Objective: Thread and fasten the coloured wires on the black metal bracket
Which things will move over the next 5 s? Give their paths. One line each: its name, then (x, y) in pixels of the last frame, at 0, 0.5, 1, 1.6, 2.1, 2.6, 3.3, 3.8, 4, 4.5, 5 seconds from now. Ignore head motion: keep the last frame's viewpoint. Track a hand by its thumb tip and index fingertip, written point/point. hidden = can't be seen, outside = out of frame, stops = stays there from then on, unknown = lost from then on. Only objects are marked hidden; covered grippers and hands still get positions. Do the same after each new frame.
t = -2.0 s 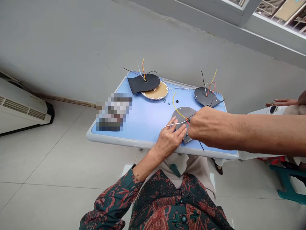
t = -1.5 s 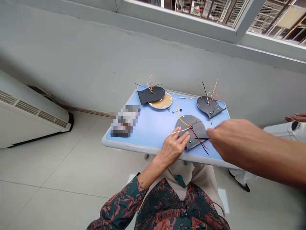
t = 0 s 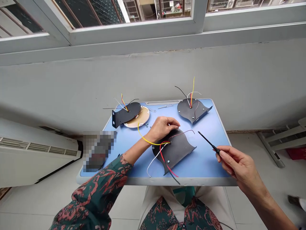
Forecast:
red-handled screwdriver: (218, 151) (210, 141) (211, 144) (210, 146) (212, 138) (204, 134) (192, 128) (190, 126) (186, 125) (182, 116) (177, 120)
right hand: (220, 151)/(215, 150) (212, 139)/(208, 140) (212, 143)/(209, 143) (211, 145)/(208, 146) (211, 138)/(209, 139) unknown

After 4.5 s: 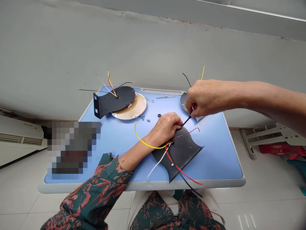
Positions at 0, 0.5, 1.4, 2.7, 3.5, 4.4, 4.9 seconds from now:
black metal bracket with coloured wires: (176, 148) (177, 148) (174, 145) (173, 145) (174, 145) (173, 144) (171, 142)
red-handled screwdriver: (193, 113) (185, 117) (189, 113) (190, 113) (189, 112) (193, 111) (230, 144)
left hand: (177, 126)/(181, 128) (186, 124)/(182, 125) (184, 121)/(184, 128) (184, 122)/(185, 125) (183, 122)/(185, 127) (181, 120)/(187, 119) (149, 117)/(153, 122)
right hand: (202, 110)/(198, 117) (174, 114)/(186, 112) (188, 111)/(201, 115) (193, 105)/(204, 112) (197, 108)/(194, 109) (196, 105)/(198, 110) (242, 140)/(237, 143)

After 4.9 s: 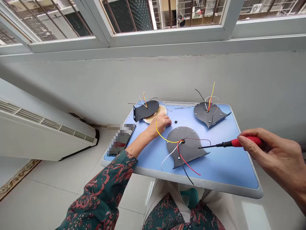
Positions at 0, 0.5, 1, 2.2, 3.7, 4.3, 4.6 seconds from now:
red-handled screwdriver: (231, 143) (237, 152) (242, 154) (233, 150) (236, 150) (229, 150) (226, 152)
small silver screw: hidden (172, 113) hidden (201, 151) (202, 150) (198, 151) hidden
left hand: (168, 123)/(171, 127) (170, 119)/(173, 119) (198, 147)/(203, 149) (198, 146)/(204, 147) (199, 148)/(200, 152) (195, 148)/(198, 151) (195, 148)/(199, 151)
right hand: (239, 139)/(239, 143) (245, 146)/(245, 150) (250, 148)/(250, 153) (239, 145)/(242, 150) (242, 146)/(245, 151) (236, 146)/(238, 151) (231, 150)/(231, 152)

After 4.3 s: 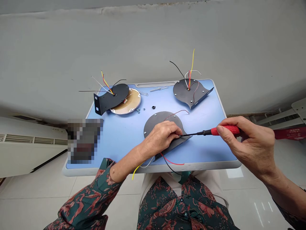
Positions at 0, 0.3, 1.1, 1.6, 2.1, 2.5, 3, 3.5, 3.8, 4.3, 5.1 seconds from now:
black metal bracket with coloured wires: (164, 132) (165, 132) (165, 131) (164, 132) (165, 130) (166, 130) (171, 129) (176, 132) (177, 133) (174, 135) (171, 137)
red-handled screwdriver: (211, 132) (207, 135) (200, 134) (186, 118) (180, 122) (179, 125) (181, 126) (183, 126) (184, 131) (189, 127) (187, 119)
small silver screw: (180, 135) hidden hidden hidden (178, 136) (174, 143) (174, 141) (174, 140) (177, 139) (179, 138) hidden
left hand: (177, 133)/(181, 136) (177, 133)/(181, 135) (176, 132)/(182, 134) (185, 129)/(182, 134) (179, 127)/(181, 135) (160, 111)/(168, 109) (166, 123)/(173, 117) (164, 128)/(169, 118) (165, 131)/(169, 119) (168, 123)/(172, 121) (191, 128)/(185, 131)
right hand: (219, 126)/(221, 131) (213, 132)/(213, 134) (204, 130)/(210, 137) (188, 116)/(190, 118) (187, 105)/(191, 119) (191, 118)/(197, 128) unknown

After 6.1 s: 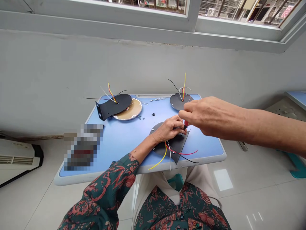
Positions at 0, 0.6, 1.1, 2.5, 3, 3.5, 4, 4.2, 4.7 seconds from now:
red-handled screwdriver: (185, 123) (185, 121) (188, 125) (178, 119) (177, 119) (170, 118) (173, 117) (181, 126) (205, 153)
left hand: (185, 131)/(184, 133) (183, 129)/(185, 134) (185, 130)/(184, 134) (162, 124)/(167, 122) (164, 126)/(169, 124) (167, 131)/(170, 124) (167, 130)/(170, 125) (167, 130)/(168, 125) (179, 155)/(187, 155)
right hand: (193, 119)/(192, 121) (195, 117)/(191, 120) (196, 122)/(194, 125) (183, 116)/(186, 120) (180, 117)/(182, 120) (173, 115)/(173, 118) (171, 115)/(178, 123) unknown

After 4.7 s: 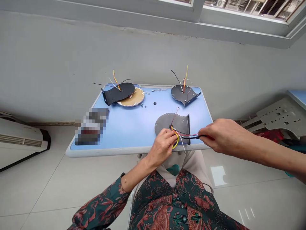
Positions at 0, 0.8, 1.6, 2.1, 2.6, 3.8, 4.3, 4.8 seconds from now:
red-handled screwdriver: (200, 137) (198, 135) (197, 136) (189, 133) hidden (179, 132) (191, 130) (199, 130)
left hand: (176, 139)/(183, 139) (178, 136)/(182, 132) (180, 135)/(187, 125) (179, 130)/(186, 130) (182, 142)/(184, 135) (180, 139)/(182, 133) (181, 139)/(185, 126) (168, 140)/(167, 130)
right hand: (204, 136)/(207, 142) (202, 133)/(208, 140) (202, 135)/(206, 140) (194, 132)/(194, 133) unknown

